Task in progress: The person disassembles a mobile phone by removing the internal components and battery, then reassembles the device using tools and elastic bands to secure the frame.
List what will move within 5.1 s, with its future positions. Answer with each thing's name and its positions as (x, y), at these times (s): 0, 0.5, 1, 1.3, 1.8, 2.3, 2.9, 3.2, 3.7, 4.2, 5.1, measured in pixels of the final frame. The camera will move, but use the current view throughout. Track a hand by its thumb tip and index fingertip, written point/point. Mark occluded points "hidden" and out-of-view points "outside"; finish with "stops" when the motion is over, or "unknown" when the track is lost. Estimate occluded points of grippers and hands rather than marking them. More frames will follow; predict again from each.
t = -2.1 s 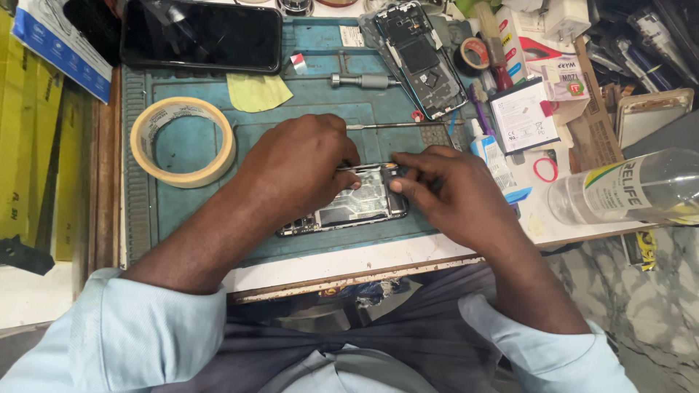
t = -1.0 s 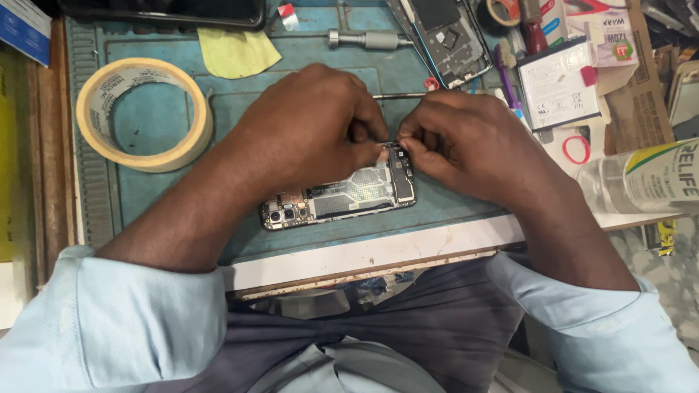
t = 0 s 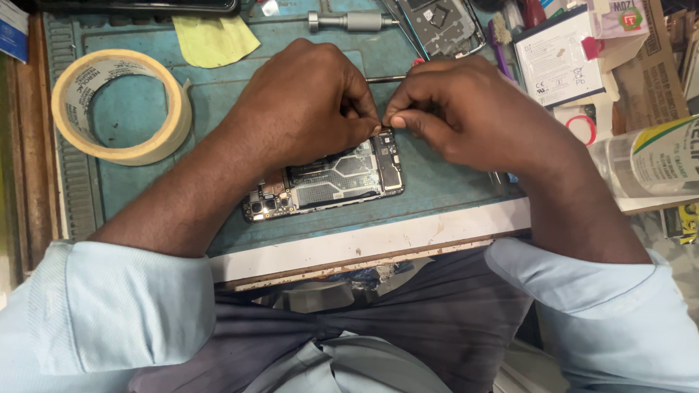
left hand: (365, 130)/(362, 122) (368, 130)/(360, 121) (363, 130)/(358, 121) (363, 128)/(357, 120) (362, 124)/(359, 118) (351, 127)/(352, 123) (350, 133)/(348, 132) (351, 135)/(349, 129) (343, 131)/(348, 131) (351, 134)/(348, 132) (344, 142)/(366, 142)
right hand: (396, 126)/(395, 115) (390, 134)/(390, 117) (397, 130)/(389, 120) (399, 129)/(398, 122) (398, 135)/(401, 127) (396, 137)/(397, 131) (394, 136)/(397, 126) (393, 140)/(398, 128) (398, 137)/(395, 129) (391, 134)/(394, 127) (400, 149)/(397, 137)

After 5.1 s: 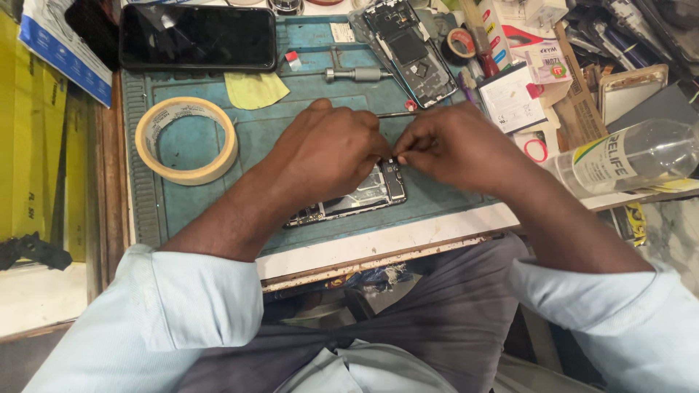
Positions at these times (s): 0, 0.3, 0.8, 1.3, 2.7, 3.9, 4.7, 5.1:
white phone battery with pink pull tab: (511, 100) (511, 100) (511, 100) (511, 100) (511, 100) (524, 88) (355, 178) (355, 186)
left hand: (371, 156)/(385, 156) (378, 157)/(377, 162) (383, 142)/(381, 138) (394, 149)/(384, 127) (391, 151)/(389, 144) (294, 216)/(264, 223) (331, 270)/(329, 236) (330, 261)/(328, 233)
right hand: (408, 162)/(404, 154) (406, 167)/(404, 157) (410, 186)/(414, 174) (427, 188)/(430, 178) (428, 189)/(433, 184) (545, 97)/(561, 73) (366, 170)/(359, 158) (355, 173)/(346, 170)

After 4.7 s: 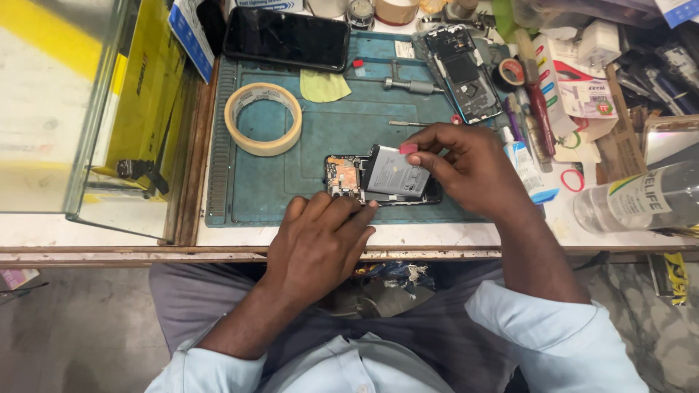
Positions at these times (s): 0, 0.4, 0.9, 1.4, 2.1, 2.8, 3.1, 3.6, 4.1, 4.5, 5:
left hand: (369, 236)/(373, 207) (369, 229)/(371, 205) (368, 229)/(372, 205) (367, 228)/(369, 205) (364, 226)/(364, 206) (363, 225)/(360, 186) (371, 231)/(369, 192) (382, 244)/(374, 198) (377, 242)/(370, 192) (373, 239)/(354, 188) (373, 234)/(348, 185)
right hand: (412, 158)/(408, 148) (402, 160)/(395, 156) (399, 163)/(395, 152) (403, 155)/(394, 150) (405, 173)/(392, 162) (391, 210)/(386, 156) (393, 201)/(385, 154) (395, 198)/(377, 158) (373, 192)/(355, 164) (374, 191)/(360, 166) (371, 190)/(353, 168)

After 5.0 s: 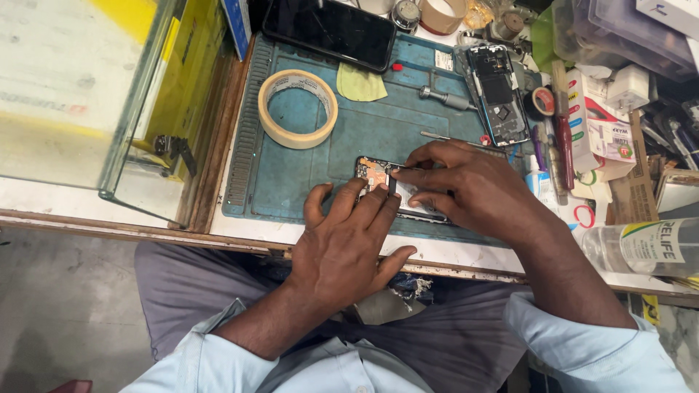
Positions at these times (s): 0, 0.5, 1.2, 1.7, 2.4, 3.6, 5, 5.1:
opened smartphone with exposed circuit board: (407, 192) (407, 192) (407, 192) (407, 192) (410, 189) (403, 176) (393, 170) (391, 170)
white phone battery with pink pull tab: (418, 194) (418, 194) (418, 194) (418, 194) (423, 192) (426, 192) (409, 183) (407, 182)
left hand: (409, 250)/(390, 195) (408, 251)/(390, 197) (409, 253)/(391, 198) (395, 239)/(384, 175) (391, 236)/(379, 162) (441, 227)/(431, 147) (403, 153)/(468, 134) (400, 152)/(462, 134)
right hand: (412, 204)/(396, 178) (413, 206)/(393, 175) (414, 208)/(389, 171) (421, 232)/(411, 154) (438, 235)/(417, 157) (446, 247)/(438, 161) (476, 242)/(443, 233) (466, 241)/(436, 232)

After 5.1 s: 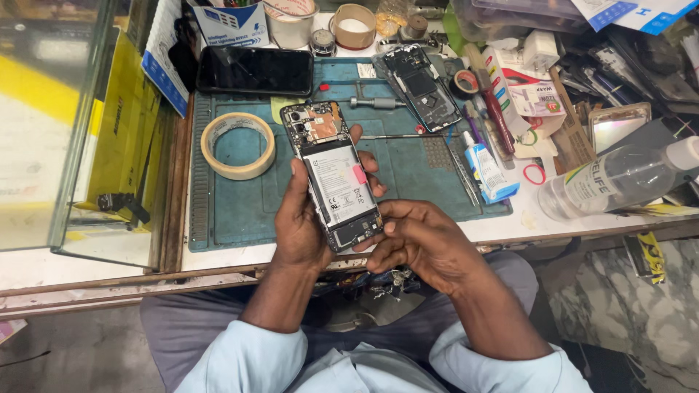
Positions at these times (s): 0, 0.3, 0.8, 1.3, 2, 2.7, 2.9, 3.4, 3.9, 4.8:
opened smartphone with exposed circuit board: (333, 177) (335, 179) (334, 180) (332, 181) (333, 182) (334, 185) (348, 196) (358, 206) (335, 177) (337, 179)
white phone battery with pink pull tab: (340, 183) (340, 189) (340, 189) (338, 191) (338, 192) (338, 196) (350, 207) (359, 217) (346, 185) (350, 188)
left hand: (290, 158)/(354, 131) (295, 165)/(360, 129) (291, 164)/(363, 132) (287, 167)/(363, 133) (290, 168)/(362, 132) (298, 169)/(365, 146) (313, 173)/(377, 181) (328, 183)/(386, 189) (305, 168)/(365, 159) (355, 215)/(345, 118)
right hand: (389, 221)/(366, 220) (381, 226)/(365, 229) (386, 230)/(363, 234) (381, 224)/(364, 232) (381, 225)/(364, 233) (397, 182)/(388, 184) (389, 167)/(382, 169) (379, 169)/(377, 183) (364, 228)/(383, 175) (352, 259)/(370, 200)

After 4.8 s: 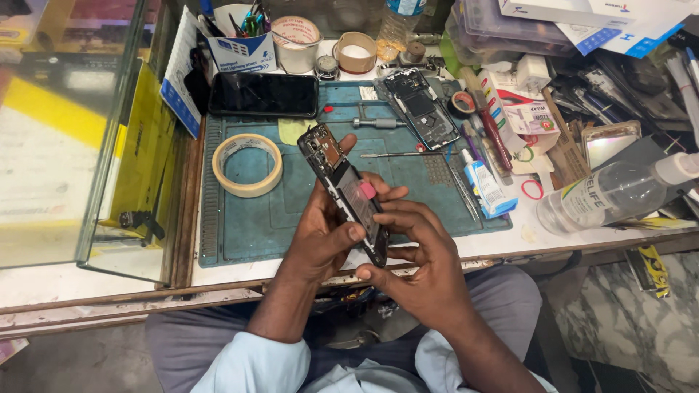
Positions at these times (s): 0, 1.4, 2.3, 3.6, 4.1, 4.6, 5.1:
opened smartphone with exposed circuit board: (344, 195) (375, 199) (374, 198) (380, 197) stops
left hand: (362, 230)/(350, 139) (399, 225)/(366, 154) (397, 225)/(365, 155) (401, 229)/(367, 151) stops
right hand: (358, 271)/(375, 215) (397, 198)/(410, 172) (395, 198)/(410, 179) (403, 203)/(419, 183) stops

